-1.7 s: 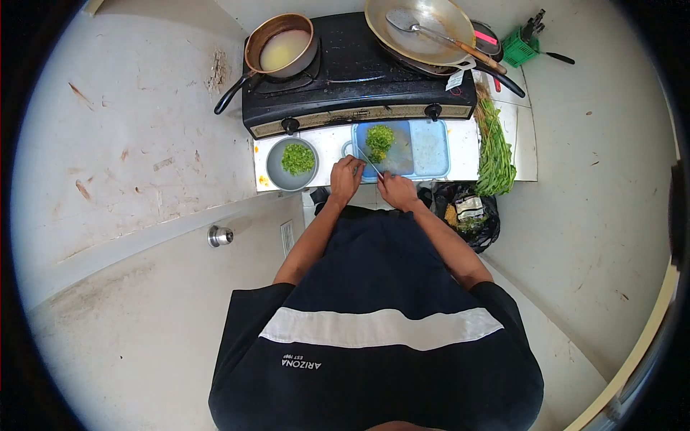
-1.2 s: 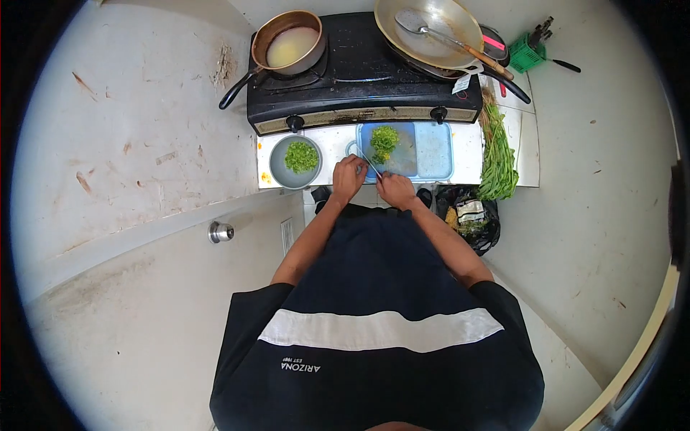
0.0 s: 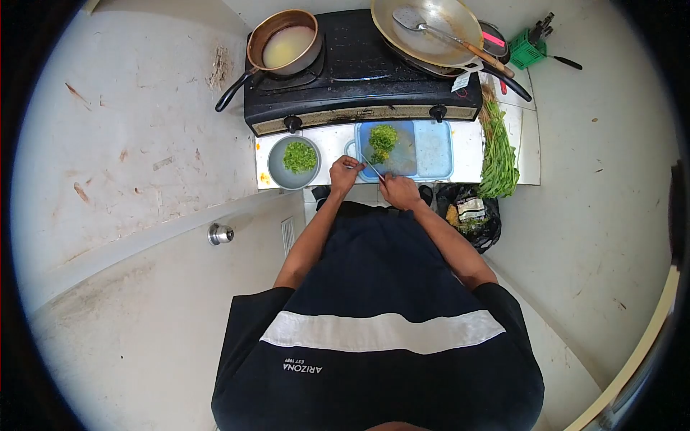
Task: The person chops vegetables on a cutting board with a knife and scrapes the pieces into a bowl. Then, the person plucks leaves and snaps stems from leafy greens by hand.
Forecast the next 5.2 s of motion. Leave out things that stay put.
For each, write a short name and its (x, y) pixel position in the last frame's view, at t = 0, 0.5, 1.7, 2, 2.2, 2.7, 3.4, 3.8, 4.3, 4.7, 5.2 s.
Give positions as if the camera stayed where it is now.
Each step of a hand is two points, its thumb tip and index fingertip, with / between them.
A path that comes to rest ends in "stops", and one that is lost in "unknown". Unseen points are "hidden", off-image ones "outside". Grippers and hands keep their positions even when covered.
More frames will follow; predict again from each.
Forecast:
small knife with red handle: (373, 168) (372, 168) (380, 156) (379, 155) (385, 156) (425, 156) (443, 156) (442, 153) (440, 171) (415, 168) (346, 153)
blue plastic cutting board: (403, 150) (403, 150) (403, 150) (403, 150) (403, 150) (402, 151) (400, 151) (404, 154) (398, 174) (375, 179) (365, 184)
left hand: (365, 162)/(356, 162) (363, 162)/(356, 161) (367, 165)/(370, 145) (373, 164)/(381, 149) (369, 162)/(379, 140) (360, 149)/(361, 129) (374, 154)/(348, 148) (363, 151)/(346, 155) (334, 179)/(343, 178) (302, 201)/(316, 196) (286, 204)/(301, 199)
right hand: (381, 180)/(390, 179) (378, 178)/(387, 176) (389, 169)/(399, 169) (392, 169)/(401, 168) (395, 169)/(403, 166) (433, 168)/(439, 169) (453, 162)/(458, 159) (457, 166)/(461, 164) (454, 183)/(460, 182) (429, 179)/(437, 176) (362, 160)/(370, 153)

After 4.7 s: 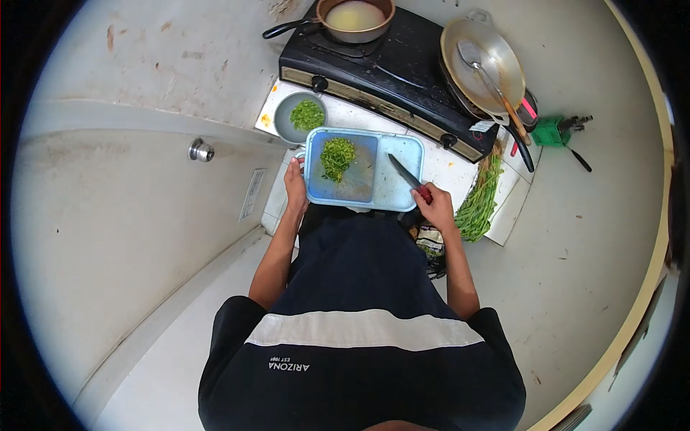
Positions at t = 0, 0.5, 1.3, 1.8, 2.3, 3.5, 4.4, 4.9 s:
small knife with red handle: (408, 176) (358, 132) (319, 135) (312, 134) (305, 120) (312, 129) (309, 131) (328, 124)
blue plastic cutting board: (364, 169) (348, 167) (331, 160) (328, 158) (330, 156) (332, 155) (329, 158) (325, 161)
left hand: (293, 156)/(307, 157) (277, 151)/(292, 154) (266, 134)/(281, 142) (265, 135)/(278, 142) (267, 132)/(282, 137) (268, 132)/(282, 136) (266, 129)/(278, 135) (264, 128)/(275, 135)
right hand: (416, 190)/(423, 192) (370, 144)/(379, 143) (328, 143)/(338, 145) (319, 139)/(328, 139) (310, 124)/(320, 122) (326, 134)/(319, 123) (321, 138)/(319, 129) (349, 125)/(347, 117)

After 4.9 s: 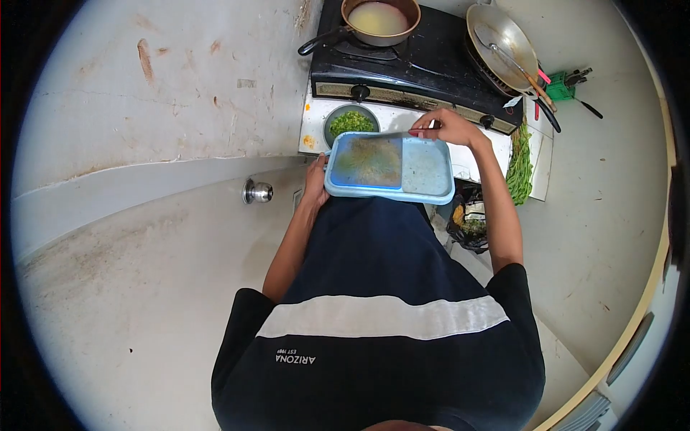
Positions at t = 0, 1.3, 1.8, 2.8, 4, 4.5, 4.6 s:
small knife with red handle: (397, 134) (394, 128) (403, 133) (415, 127) (369, 122) (389, 125) (391, 128)
right hand: (420, 130)/(413, 122) (403, 130)/(398, 121) (424, 132)/(418, 124) (434, 123)/(429, 117) (385, 109)/(378, 108) (409, 117)/(406, 113) (410, 123)/(406, 118)

